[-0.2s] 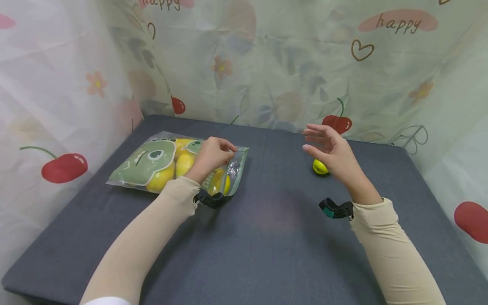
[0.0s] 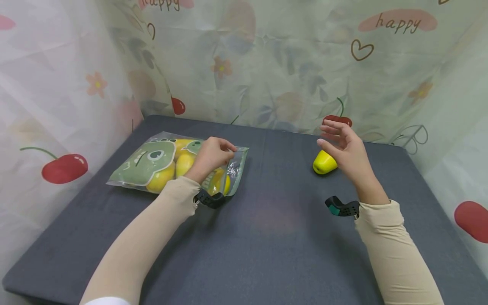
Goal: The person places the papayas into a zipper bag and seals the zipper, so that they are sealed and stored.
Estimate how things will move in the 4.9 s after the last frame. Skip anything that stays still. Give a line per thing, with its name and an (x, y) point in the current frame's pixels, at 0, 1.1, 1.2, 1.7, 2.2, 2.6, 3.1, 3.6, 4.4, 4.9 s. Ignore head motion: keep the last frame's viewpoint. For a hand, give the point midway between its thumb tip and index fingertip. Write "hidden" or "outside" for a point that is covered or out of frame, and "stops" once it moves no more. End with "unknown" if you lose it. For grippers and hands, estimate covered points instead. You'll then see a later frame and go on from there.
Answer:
yellow papaya: (326, 161) (328, 160) (328, 160) (327, 159) (323, 158) (324, 153) (326, 149) (313, 155) (278, 175) (258, 185)
right hand: (317, 132) (332, 153) (330, 154) (328, 155) (325, 153) (326, 149) (328, 146) (315, 152) (278, 171) (257, 181)

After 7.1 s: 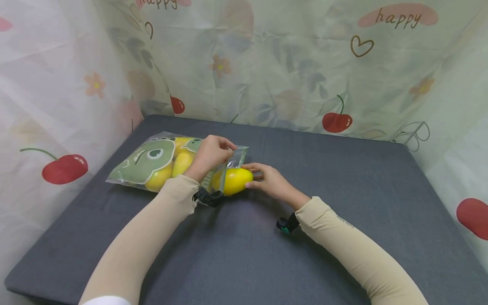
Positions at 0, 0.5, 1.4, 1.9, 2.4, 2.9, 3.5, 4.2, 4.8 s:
yellow papaya: (235, 180) (234, 182) (233, 174) (230, 175) (225, 174) (225, 174) (231, 167) stops
left hand: (234, 152) (234, 152) (234, 152) (235, 152) (235, 151) (235, 151) (235, 150) (235, 146) (237, 143)
right hand: (243, 175) (241, 177) (242, 174) (239, 177) (232, 179) (234, 182) (239, 178) (241, 181) (235, 192)

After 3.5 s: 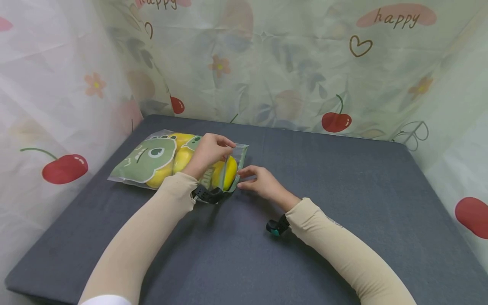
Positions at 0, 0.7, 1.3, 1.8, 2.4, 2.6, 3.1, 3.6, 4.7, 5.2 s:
clear zipper bag with green cartoon print: (178, 163) (179, 163) (182, 162) (185, 163) (187, 163) stops
left hand: (234, 150) (234, 146) (236, 142) (238, 139) (239, 138) (240, 139) (236, 137) (229, 185) (231, 189) (231, 189)
right hand: (238, 178) (240, 180) (235, 192) (232, 190) (234, 186) stops

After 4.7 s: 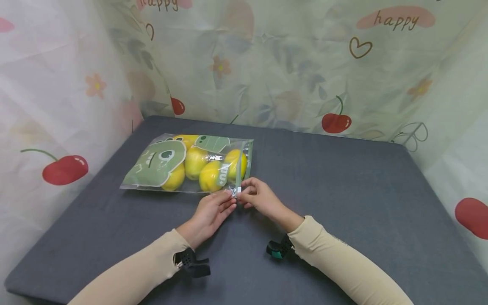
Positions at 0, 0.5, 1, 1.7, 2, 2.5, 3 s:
yellow papaya: (236, 164) (236, 164) (236, 164) (240, 156) (247, 161) (256, 166) (256, 168)
clear zipper bag with green cartoon print: (191, 164) (190, 164) (191, 164) (199, 167) (208, 169) (216, 171) (217, 172)
left hand: (232, 189) (232, 190) (235, 193) (240, 201) (243, 208) (247, 215) (253, 233)
right hand: (239, 190) (237, 189) (239, 182) (252, 164) (264, 157) (274, 154) (276, 153)

